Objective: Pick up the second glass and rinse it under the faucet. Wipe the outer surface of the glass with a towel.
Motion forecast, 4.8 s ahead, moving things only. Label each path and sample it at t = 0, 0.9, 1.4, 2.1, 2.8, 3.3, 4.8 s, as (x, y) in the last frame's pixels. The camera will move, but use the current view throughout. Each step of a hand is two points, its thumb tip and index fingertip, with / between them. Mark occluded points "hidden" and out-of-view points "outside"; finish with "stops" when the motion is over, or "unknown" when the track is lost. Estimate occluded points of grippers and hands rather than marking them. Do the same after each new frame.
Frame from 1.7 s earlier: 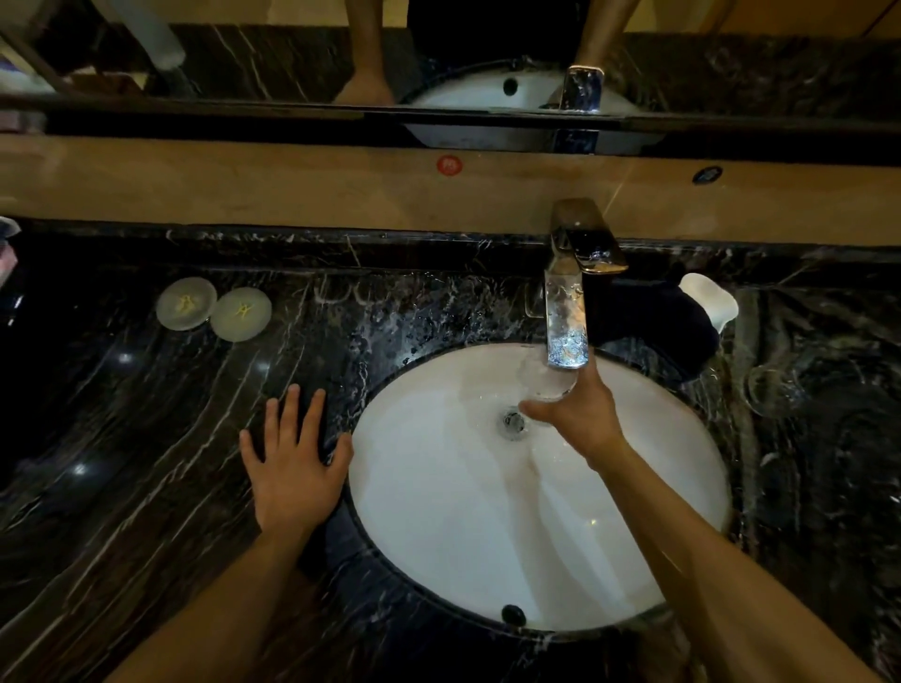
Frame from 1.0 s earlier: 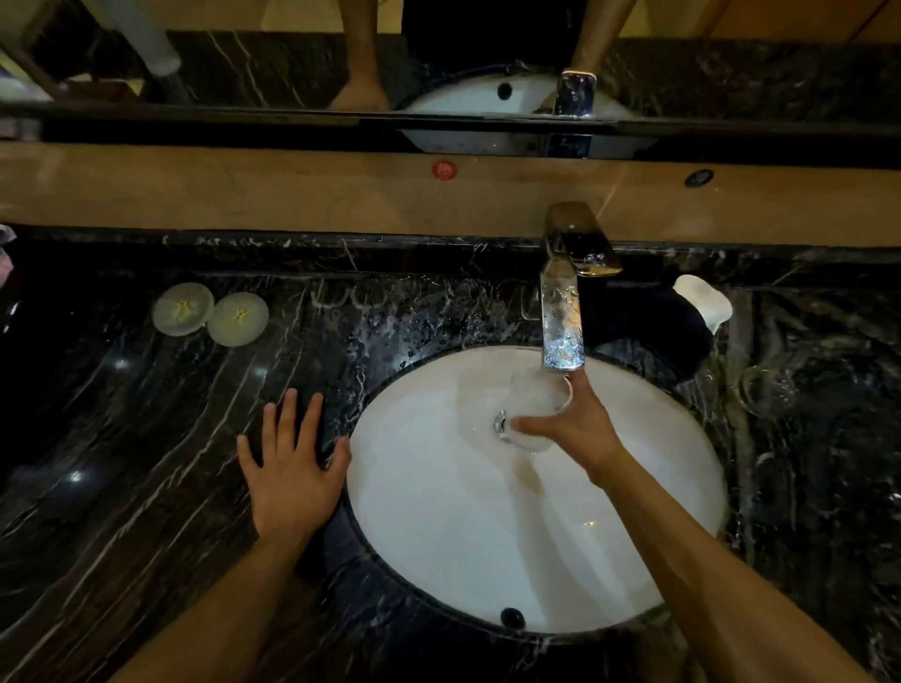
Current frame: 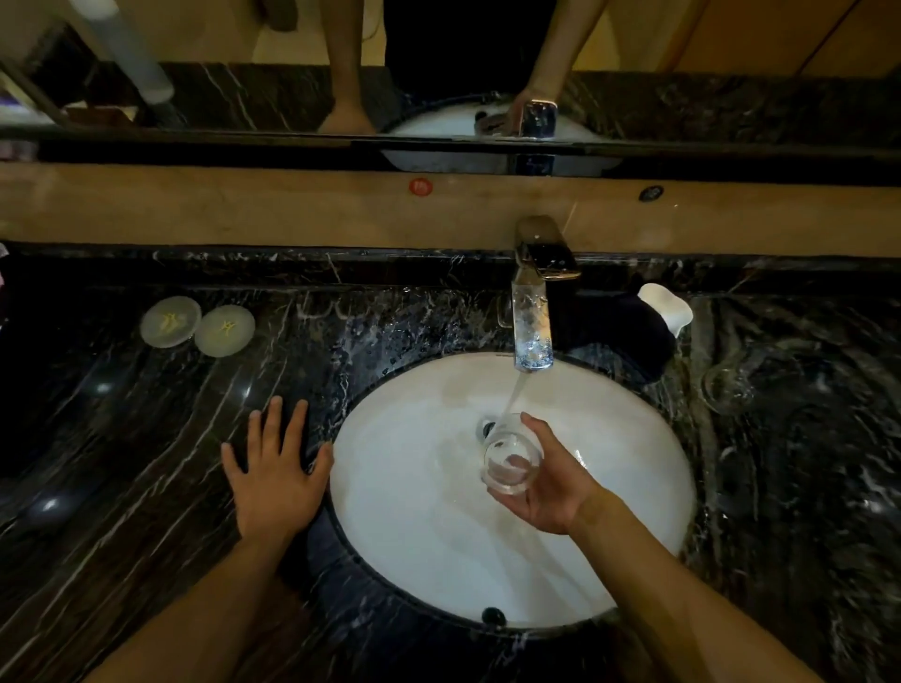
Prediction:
clear drinking glass: (511, 459) (641, 476) (669, 496) (884, 532) outside stops
clear drinking glass: (725, 390) (725, 390) (725, 390) (725, 390) (725, 390) (733, 375) (785, 370)
dark navy towel: (619, 330) (619, 330) (619, 330) (619, 330) (619, 330) (619, 330) (637, 324)
left hand: (326, 442)/(298, 403) (561, 282)/(573, 234) (529, 314)/(566, 262) (691, 552)/(692, 492) (723, 632)/(725, 562) (720, 629)/(725, 571) (622, 321)/(624, 304)
right hand: (508, 419)/(485, 444) (590, 481)/(636, 425) (607, 507)/(657, 445) (784, 536)/(837, 484) (855, 502)/outside (734, 407)/(767, 354) (773, 398)/(827, 338)

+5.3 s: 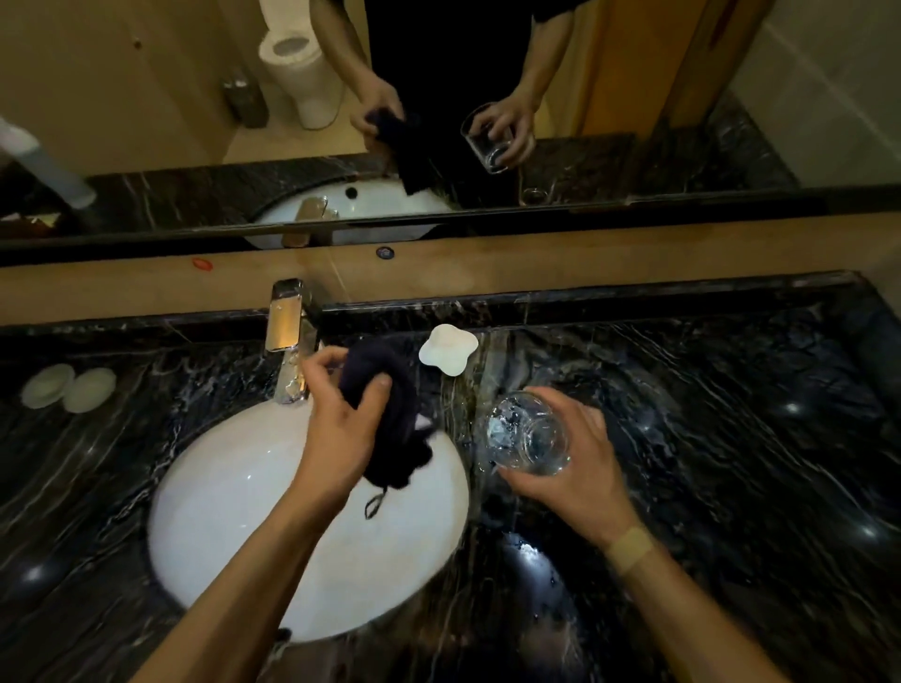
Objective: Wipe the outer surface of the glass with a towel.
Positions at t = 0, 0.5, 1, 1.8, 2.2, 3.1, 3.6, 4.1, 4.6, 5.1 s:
clear drinking glass: (524, 434) (526, 461) (521, 491) (536, 476) (521, 476) (515, 462) (519, 477) (514, 454) (514, 478) (507, 455)
dark navy towel: (387, 408) (510, 472) (503, 531) (499, 525) (507, 531) (512, 506) (497, 535) (515, 513) (495, 536) (509, 507)
left hand: (385, 377)/(357, 359) (522, 481)/(532, 437) (502, 573)/(554, 497) (509, 529)/(538, 477) (523, 527)/(548, 487) (527, 504)/(556, 452) (496, 522)/(534, 488) (523, 512)/(552, 450) (490, 513)/(523, 477) (520, 503)/(547, 447)
right hand: (503, 476)/(523, 388) (501, 506)/(511, 414) (505, 555)/(491, 449) (516, 534)/(509, 444) (524, 428)/(503, 457) (535, 413)/(508, 438) (519, 419)/(486, 463) (547, 408)/(513, 434) (515, 415)/(476, 461) (529, 408)/(499, 436)

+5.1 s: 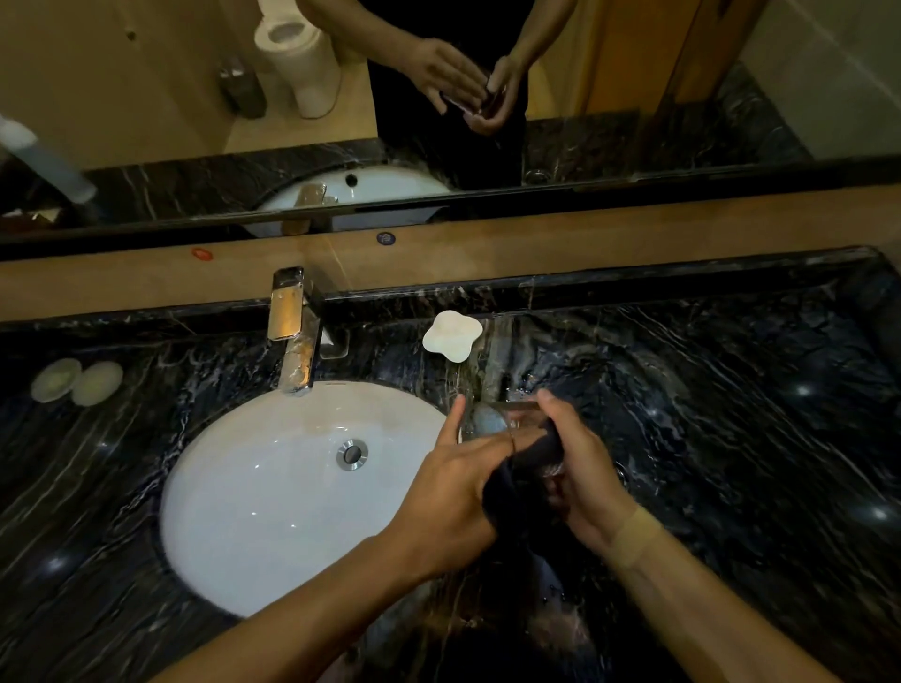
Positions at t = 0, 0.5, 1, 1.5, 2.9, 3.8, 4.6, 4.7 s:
clear drinking glass: (512, 439) (512, 455) (520, 450) (511, 439) (524, 506) (576, 429) (530, 428) (513, 429)
dark navy towel: (515, 490) (493, 519) (521, 509) (497, 503) (509, 561) (431, 409) (476, 405) (464, 400)
left hand: (526, 486)/(553, 430) (493, 503)/(525, 457) (526, 512)/(549, 463) (506, 489)/(534, 457) (498, 527)/(522, 524) (439, 406)/(454, 357) (477, 417)/(475, 379) (465, 411)/(463, 377)
right hand: (535, 391)/(505, 420) (514, 398)/(472, 434) (540, 408)/(506, 428) (522, 393)/(484, 414) (498, 445)/(529, 514) (546, 460)/(552, 398) (525, 389)/(501, 389) (525, 389)/(491, 389)

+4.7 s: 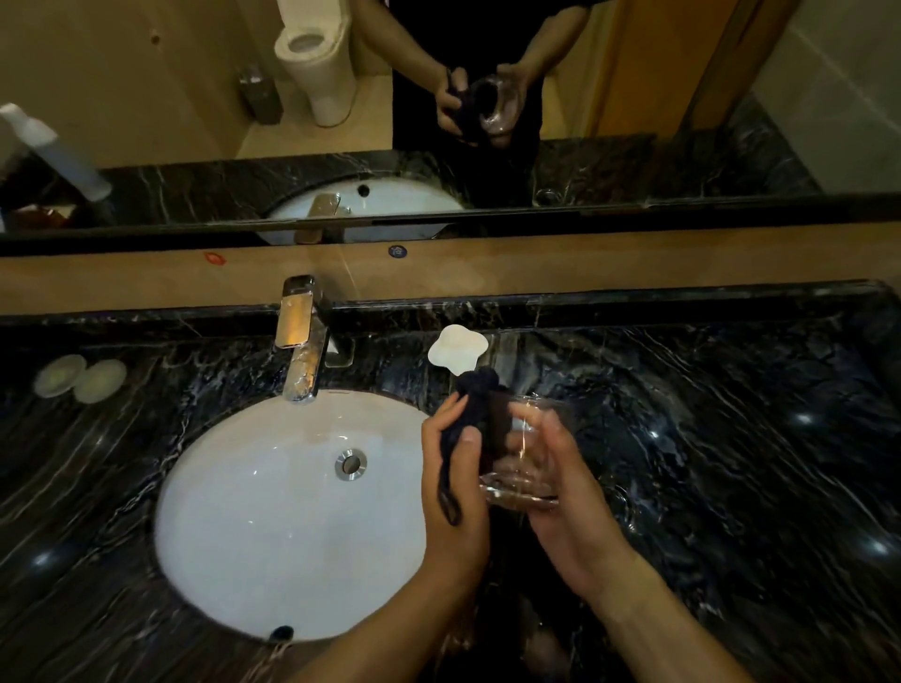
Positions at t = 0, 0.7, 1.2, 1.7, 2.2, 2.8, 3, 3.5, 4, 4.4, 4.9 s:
clear drinking glass: (520, 451) (537, 464) (536, 451) (542, 457) (543, 454) (524, 459) (538, 451) (527, 456) (534, 451) (526, 428) (533, 438)
dark navy towel: (472, 420) (484, 435) (498, 427) (490, 437) (492, 434) (477, 429) (498, 422) (478, 425) (485, 423) (483, 474) (477, 500)
left hand: (472, 431)/(471, 396) (490, 459)/(484, 414) (526, 458)/(510, 409) (504, 472)/(493, 419) (512, 465)/(499, 413) (496, 452)/(482, 401) (512, 445)/(501, 396) (481, 447)/(471, 386) (502, 450)/(487, 393) (479, 427)/(521, 415) (468, 466)/(507, 462)
right hand: (534, 412)/(498, 408) (585, 405)/(521, 416) (541, 406)/(524, 409) (579, 395)/(516, 409) (524, 415)/(524, 411) (563, 399)/(508, 411) (522, 416)/(525, 396) (534, 409)/(514, 398) (499, 431)/(520, 399) (475, 459)/(523, 376) (484, 470)/(532, 392)

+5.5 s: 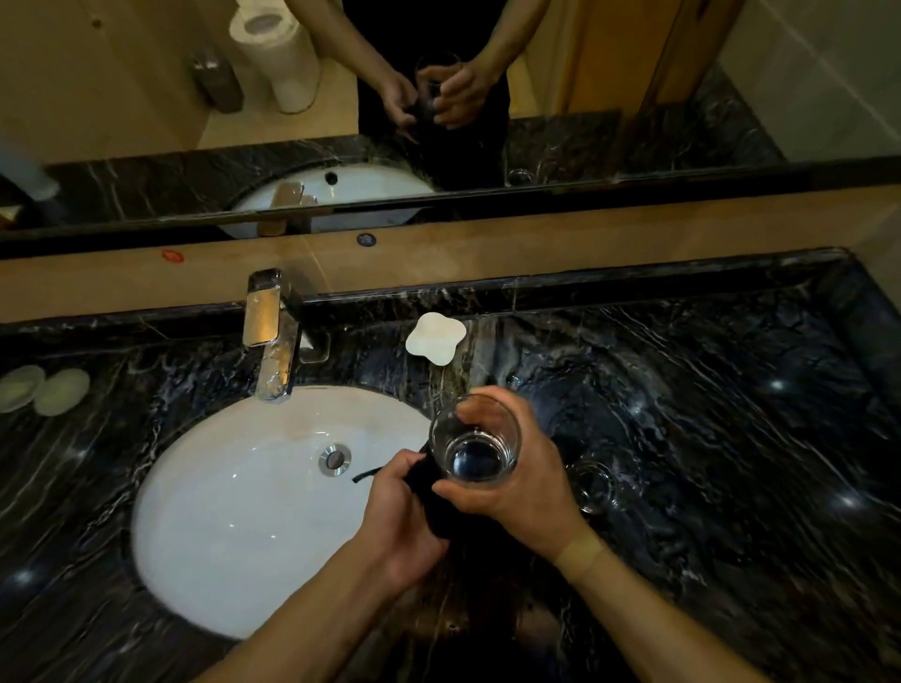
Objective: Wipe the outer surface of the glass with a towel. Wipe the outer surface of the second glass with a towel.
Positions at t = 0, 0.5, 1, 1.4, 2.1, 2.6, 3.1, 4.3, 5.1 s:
clear drinking glass: (591, 486) (591, 486) (591, 486) (591, 486) (612, 484) (586, 488) (587, 472) (534, 482) (514, 472)
clear drinking glass: (474, 442) (552, 365) (562, 372) (562, 371) (562, 379) stops
dark navy towel: (439, 500) (431, 490) (447, 473) (464, 477) (492, 506) (483, 507) (471, 503) (496, 534) (493, 488)
left hand: (435, 459)/(476, 453) (411, 478)/(431, 469) (434, 469)/(450, 456) (449, 476)/(470, 457) (474, 497)/(497, 479) (467, 491)/(480, 455) (447, 511)/(462, 446) (500, 557)/(528, 477) (541, 515)/(534, 458)
right hand: (434, 482)/(474, 385) (514, 386)/(555, 332) (533, 392)/(569, 345) (533, 401)/(571, 347) (573, 528)/(629, 445) (552, 516)/(584, 450) (553, 501)/(583, 428) (516, 534)/(513, 436) (507, 459)/(501, 440)

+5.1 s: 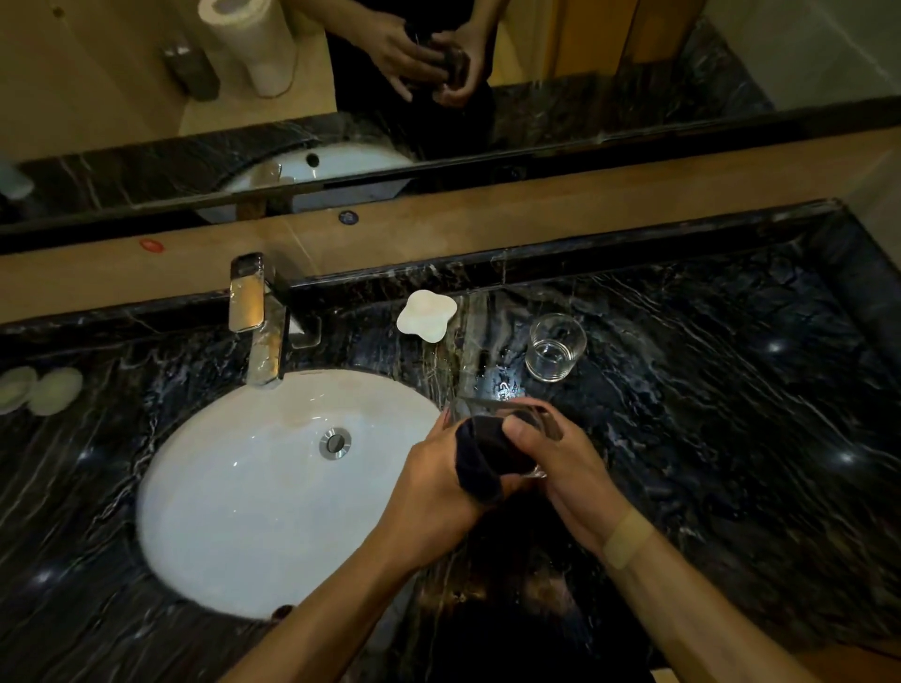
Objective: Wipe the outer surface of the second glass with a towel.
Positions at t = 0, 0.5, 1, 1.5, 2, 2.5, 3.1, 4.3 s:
clear drinking glass: (504, 437) (489, 431) (491, 443) (492, 421) (478, 412) (488, 450) (483, 425) (471, 452)
dark navy towel: (486, 455) (476, 449) (486, 478) (504, 452) (474, 429) (487, 488) (491, 450) (465, 496)
left hand: (534, 478)/(526, 423) (505, 459)/(500, 434) (493, 480)/(506, 435) (520, 462)/(529, 416) (501, 444)/(489, 413) (477, 485)/(508, 454) (519, 474)/(521, 416) (477, 493)/(492, 451)
right hand: (499, 426)/(493, 409) (511, 379)/(472, 400) (497, 381)/(472, 430) (518, 370)/(490, 384) (506, 379)/(481, 367) (485, 378)/(467, 437) (498, 374)/(477, 410) (485, 383)/(447, 436)

